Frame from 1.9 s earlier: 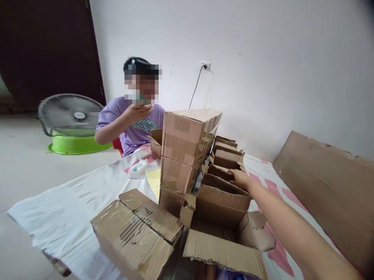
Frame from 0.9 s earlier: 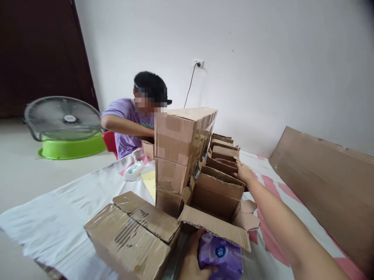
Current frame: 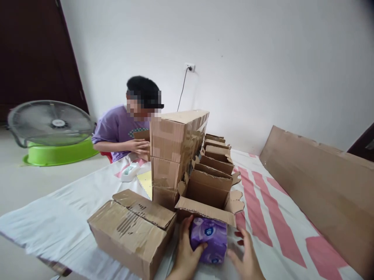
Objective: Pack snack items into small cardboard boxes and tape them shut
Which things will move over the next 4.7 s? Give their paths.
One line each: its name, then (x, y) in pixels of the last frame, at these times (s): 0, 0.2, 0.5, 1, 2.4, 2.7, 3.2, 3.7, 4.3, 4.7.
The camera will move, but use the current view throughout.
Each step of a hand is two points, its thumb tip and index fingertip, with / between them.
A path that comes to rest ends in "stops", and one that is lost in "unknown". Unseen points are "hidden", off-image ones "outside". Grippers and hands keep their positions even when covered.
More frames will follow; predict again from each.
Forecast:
purple soft pack: (209, 239) (208, 238) (208, 233) (205, 232) (208, 202) stops
small taped cardboard box with black print: (132, 232) (132, 232) (132, 232) (132, 232) (132, 232) (132, 232) (154, 235) outside outside outside
small open cardboard box: (207, 198) (207, 198) (207, 198) (207, 196) (208, 176) stops
small open cardboard box: (215, 166) (215, 166) (215, 166) (215, 166) (219, 156) stops
left hand: (198, 242)/(191, 218) (198, 240)/(192, 218) (198, 240)/(192, 216) (199, 248)/(208, 229) (204, 215)/(214, 198) (212, 272)/(228, 255) (130, 220)/(131, 211) outside/(222, 255) outside/(235, 253) outside/(233, 251)
right hand: (231, 246)/(238, 226) (213, 254)/(221, 225) (215, 245)/(223, 223) (217, 250)/(223, 223) (222, 239)/(219, 239) (222, 241)/(219, 242) (222, 244)/(218, 238) outside outside/(312, 277) outside/(277, 271)

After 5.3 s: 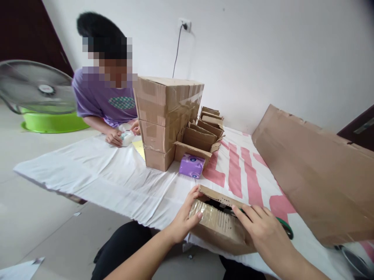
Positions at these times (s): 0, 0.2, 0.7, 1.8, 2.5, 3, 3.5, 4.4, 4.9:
small taped cardboard box with black print: (221, 221) (224, 220) (223, 228) (220, 222) (228, 223) (225, 219) (225, 219) (218, 224) (220, 215)
green utility knife: (257, 219) (286, 234) (261, 229) hidden hidden (265, 239) stops
left hand: (202, 213)/(204, 194) (202, 213)/(202, 193) (193, 229)/(199, 226) (180, 258)/(187, 233) (185, 206)/(188, 207) (142, 161)/(140, 160) (140, 167)/(141, 165) (200, 225)/(194, 213) (194, 235)/(195, 218)
right hand: (253, 220)/(234, 208) (278, 231)/(256, 216) (266, 234)/(256, 220) (229, 214)/(227, 194) (241, 214)/(238, 203) unknown

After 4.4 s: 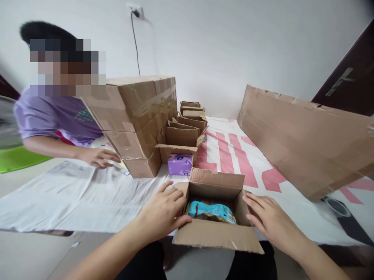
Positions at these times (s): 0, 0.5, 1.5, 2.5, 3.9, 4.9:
small taped cardboard box with black print: (215, 212) (215, 203) (219, 211) (219, 204) (196, 201) (203, 200)
left hand: (193, 220)/(185, 210) (192, 229)/(189, 213) (203, 231)/(205, 210) (191, 225)/(204, 204) (183, 226)/(191, 210) (181, 207)/(177, 194)
right hand: (251, 212)/(242, 199) (236, 198)/(229, 191) (218, 189)/(216, 193) (276, 207)/(272, 206) (248, 249)/(245, 240) (232, 231)/(237, 213)

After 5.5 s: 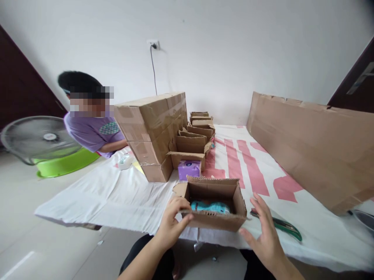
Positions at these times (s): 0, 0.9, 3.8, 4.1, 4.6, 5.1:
small taped cardboard box with black print: (213, 204) (208, 213) (212, 195) (212, 195) (212, 195) (179, 180)
blue and white snack bag: (210, 208) (210, 208) (225, 253) (223, 237) (212, 216) (187, 206)
left hand: (191, 215)/(191, 209) (199, 238)/(202, 212) (209, 253)/(212, 246) (208, 244)/(206, 228) (198, 216)/(190, 206) (175, 208)/(169, 199)
right hand: (241, 225)/(249, 201) (236, 240)/(243, 211) (249, 263)/(243, 231) (247, 240)/(247, 224) (234, 218)/(235, 209) (207, 199)/(209, 198)

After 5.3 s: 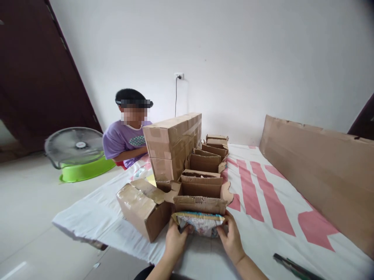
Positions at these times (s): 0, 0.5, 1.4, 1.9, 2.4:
small taped cardboard box with black print: (200, 194) (200, 197) (208, 181) (208, 174) (207, 170)
blue and white snack bag: (199, 223) (196, 223) (207, 204) (207, 194) (206, 189)
small open cardboard box: (203, 166) (203, 167) (206, 158) (207, 154) (208, 151)
small open cardboard box: (213, 152) (213, 152) (213, 152) (213, 152) (216, 142)
left hand: (187, 224)/(181, 215) (192, 240)/(195, 230) (203, 215)/(206, 204) (204, 201)/(206, 193) (204, 199)/(203, 186)
right hand: (219, 224)/(221, 218) (217, 228)/(222, 217) (224, 222)/(227, 213) (223, 223)/(224, 216) (223, 224)/(223, 218)

